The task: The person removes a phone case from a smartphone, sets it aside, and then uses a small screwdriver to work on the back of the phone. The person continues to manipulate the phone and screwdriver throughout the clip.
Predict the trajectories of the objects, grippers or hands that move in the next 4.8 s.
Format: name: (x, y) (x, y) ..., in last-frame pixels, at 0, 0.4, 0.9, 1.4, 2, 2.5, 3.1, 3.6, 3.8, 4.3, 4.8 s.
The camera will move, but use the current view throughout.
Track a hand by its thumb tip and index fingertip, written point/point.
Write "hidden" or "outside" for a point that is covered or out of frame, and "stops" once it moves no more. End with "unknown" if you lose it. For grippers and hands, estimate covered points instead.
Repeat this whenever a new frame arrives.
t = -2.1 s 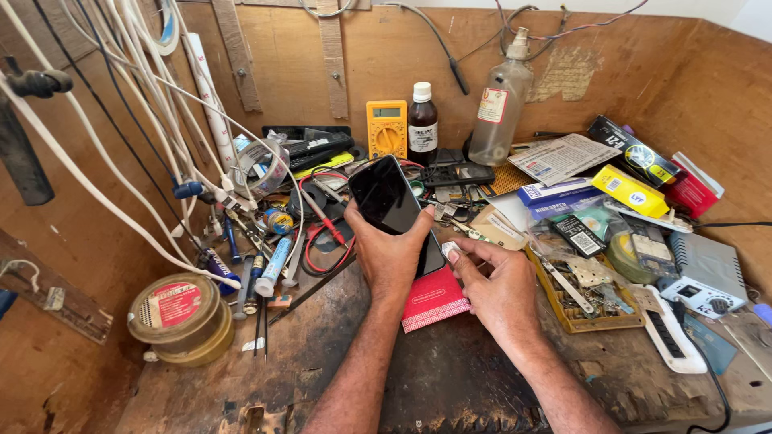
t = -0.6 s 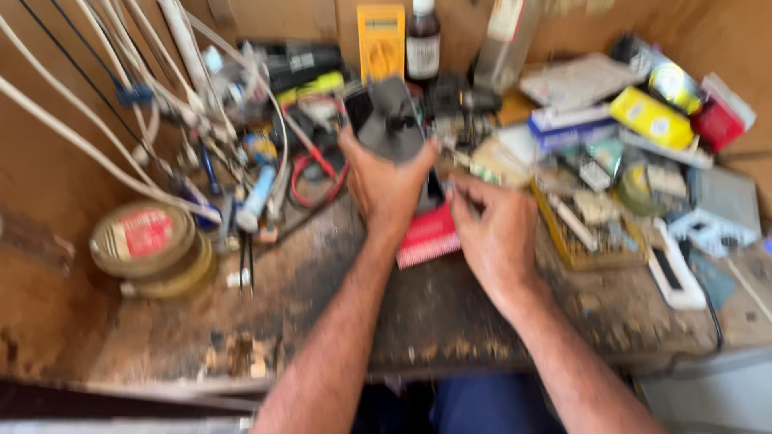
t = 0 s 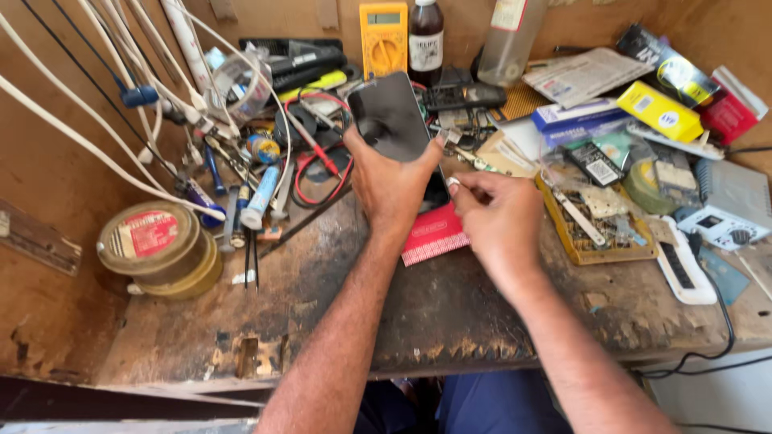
smartphone: (396, 130) (398, 132) (393, 130) (389, 130) (392, 133) (381, 129) (374, 131) (369, 131) (368, 133) (364, 136) (384, 136)
flat metal pry tool with yellow stripe: (455, 186) (475, 218) (465, 194) (455, 169) (457, 173) (459, 176) (449, 240) (436, 241) (448, 224) (440, 224) (466, 233)
left hand: (440, 136)/(357, 117) (438, 133)/(362, 117) (435, 131)/(362, 117) (429, 131)/(363, 115) (433, 131)/(360, 116) (415, 120)/(365, 119) (407, 120)/(359, 124) (403, 118)/(349, 114) (400, 117)/(349, 119) (398, 119)/(347, 123) (402, 120)/(382, 106)
right hand: (453, 185)/(455, 177) (449, 184)/(447, 182) (451, 177)/(455, 164) (455, 170)/(455, 166) (448, 169)/(451, 158) (461, 181)/(460, 174) (445, 191)/(444, 192) (443, 184)/(441, 190) (447, 181)/(447, 189) (444, 181)/(442, 190) (468, 186)/(461, 195)

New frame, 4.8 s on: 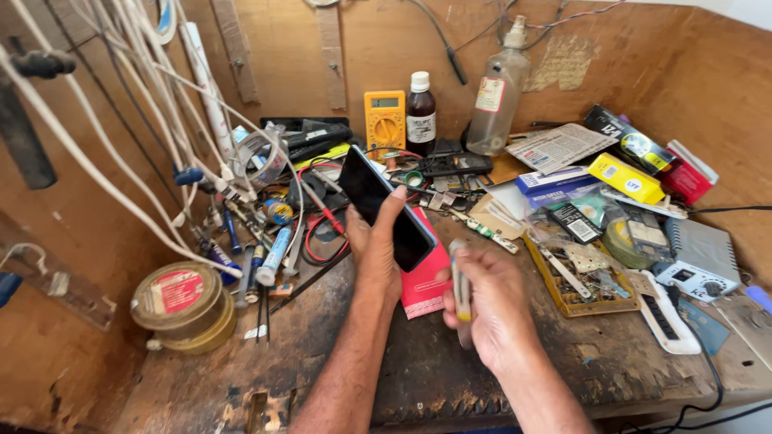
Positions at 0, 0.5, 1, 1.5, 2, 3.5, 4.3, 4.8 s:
smartphone: (384, 207) (414, 222) (394, 214) (391, 213) (394, 215) (398, 211) stops
blue phone back cover with stickers: hidden (413, 221) (391, 216) (389, 215) (391, 217) (395, 211) stops
flat metal pry tool with yellow stripe: (461, 293) (486, 286) (466, 278) (445, 270) (442, 270) (463, 278) (463, 273) hidden
left hand: (399, 195)/(381, 182) (401, 201)/(414, 200) (399, 187)/(379, 184) (391, 187)/(387, 184) (393, 188)/(387, 185) (410, 199)/(380, 182) (409, 201)/(384, 183) (416, 201)/(387, 184)
right hand: (460, 250)/(454, 258) (453, 248)/(457, 245) (475, 228)/(449, 235) (443, 251)/(443, 236) (439, 252)/(439, 238) (440, 246)/(438, 240) (440, 249)/(434, 247) (436, 251)/(432, 239)

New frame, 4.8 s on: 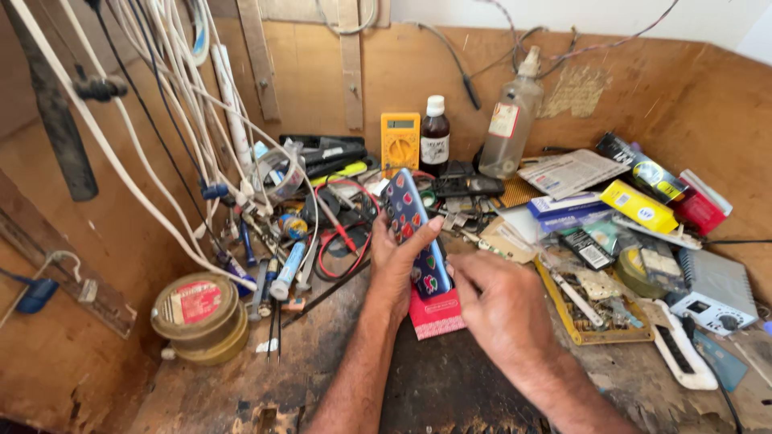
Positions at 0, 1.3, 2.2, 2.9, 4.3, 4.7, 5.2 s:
smartphone: (417, 233) (426, 229) (434, 235) (438, 234) stops
blue phone back cover with stickers: (415, 233) (423, 229) (431, 235) (434, 234) (433, 235) stops
flat metal pry tool with yellow stripe: hidden (470, 240) (476, 245) (480, 242) hidden (479, 243) (483, 253)
left hand: (435, 222)/(405, 203) (449, 234)/(423, 193) (457, 236)/(434, 198) (459, 236)/(438, 201) (454, 240)/(443, 211) (461, 242)/(449, 210) (460, 243)/(446, 210)
right hand: (455, 273)/(451, 260) (446, 212)/(443, 210) (456, 215)/(455, 213) (459, 213)/(460, 215) (451, 215)/(454, 213) (457, 213)/(459, 217) (461, 222)/(464, 227)

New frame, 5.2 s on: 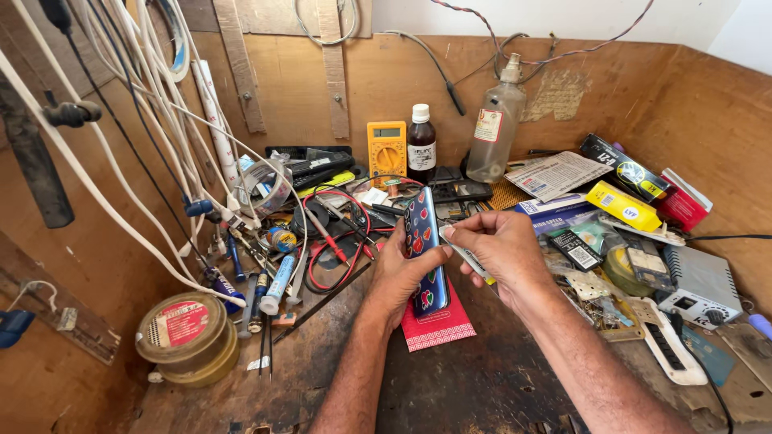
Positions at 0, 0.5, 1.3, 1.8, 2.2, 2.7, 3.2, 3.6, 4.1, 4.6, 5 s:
smartphone: (427, 248) (429, 251) (429, 252) (423, 250) (424, 254) (427, 240) (426, 240) (422, 241) (422, 233) (424, 234) (424, 242)
blue phone back cover with stickers: (425, 248) (425, 251) (426, 252) (421, 250) (424, 254) (430, 238) (430, 239) (425, 240) (424, 232) (427, 233) (426, 240)
flat metal pry tool with yellow stripe: (472, 260) (472, 266) (473, 281) (474, 290) (479, 293) (485, 298) (493, 303) (479, 301) (482, 300) stops
left hand: (448, 251)/(433, 218) (449, 259)/(434, 219) (444, 259)/(433, 220) (441, 249)/(426, 227) (425, 236)/(418, 224) (396, 217)/(436, 218) (422, 233)/(400, 205) (426, 237)/(398, 207) (441, 251)/(400, 204) (443, 256)/(398, 209) (429, 250)/(396, 214)
right hand: (448, 230)/(452, 235) (447, 236)/(452, 243) (441, 230)/(446, 233) (468, 275)/(476, 262) (450, 286)/(446, 260) (471, 263)/(454, 251) (467, 280)/(463, 259) (454, 287)/(455, 259) (453, 282)/(447, 231) (459, 280)/(461, 228) (465, 276)/(468, 240)

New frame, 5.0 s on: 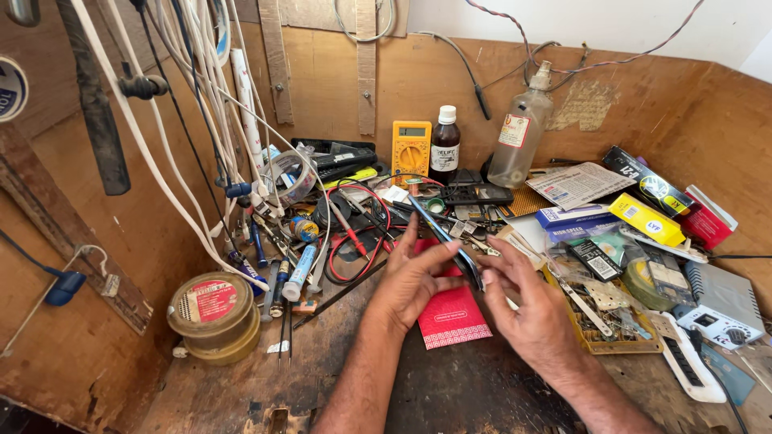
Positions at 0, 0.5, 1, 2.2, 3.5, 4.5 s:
smartphone: (445, 241) (442, 243) (443, 243) (479, 242) (476, 245) (443, 248)
blue phone back cover with stickers: (448, 240) (444, 241) (445, 241) (483, 241) (481, 244) (446, 247)
flat metal pry tool with yellow stripe: (508, 301) (505, 298) hidden (536, 308) stops
left hand: (452, 249)/(417, 213) (439, 242)/(431, 209) (441, 244)/(433, 210) (499, 273)/(451, 210) (498, 271)/(454, 207) (411, 232)/(448, 231)
right hand: (486, 277)/(491, 241) (479, 291)/(479, 255) (484, 289)/(481, 248) (475, 201)/(467, 195) (465, 194)/(460, 179) (433, 294)/(464, 258)

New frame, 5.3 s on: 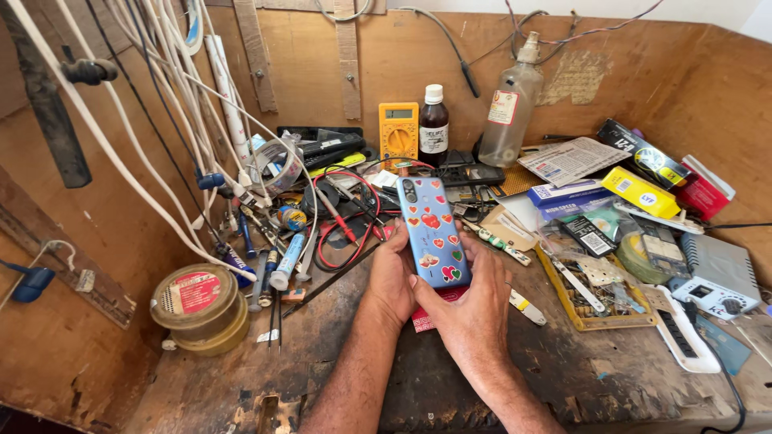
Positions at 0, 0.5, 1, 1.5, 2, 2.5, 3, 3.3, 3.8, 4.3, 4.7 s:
smartphone: (432, 235) (429, 235) (423, 246) (424, 233) (431, 235) (431, 239) (425, 256) (427, 264) stops
blue phone back cover with stickers: (433, 233) (430, 232) (444, 222) (455, 215) (522, 205) (522, 205) (523, 218) stops
left hand: (403, 222)/(441, 213) (397, 222)/(433, 216) (398, 221)/(430, 215) (394, 218)/(430, 214) (397, 219)/(441, 216) (401, 219)/(440, 216) (411, 235)/(396, 232) (422, 256)/(395, 250) (430, 279)/(405, 255) (417, 278)/(396, 248) (466, 319)/(437, 256)
right hand: (416, 284)/(464, 238) (419, 284)/(451, 239) (436, 262)/(474, 224) (453, 254)/(476, 233) (508, 239)/(544, 222) (503, 246)/(550, 216) (507, 241)/(531, 220) (503, 244)/(513, 231) (457, 270)/(461, 255) (473, 257)/(475, 245) (558, 252)/(553, 250)

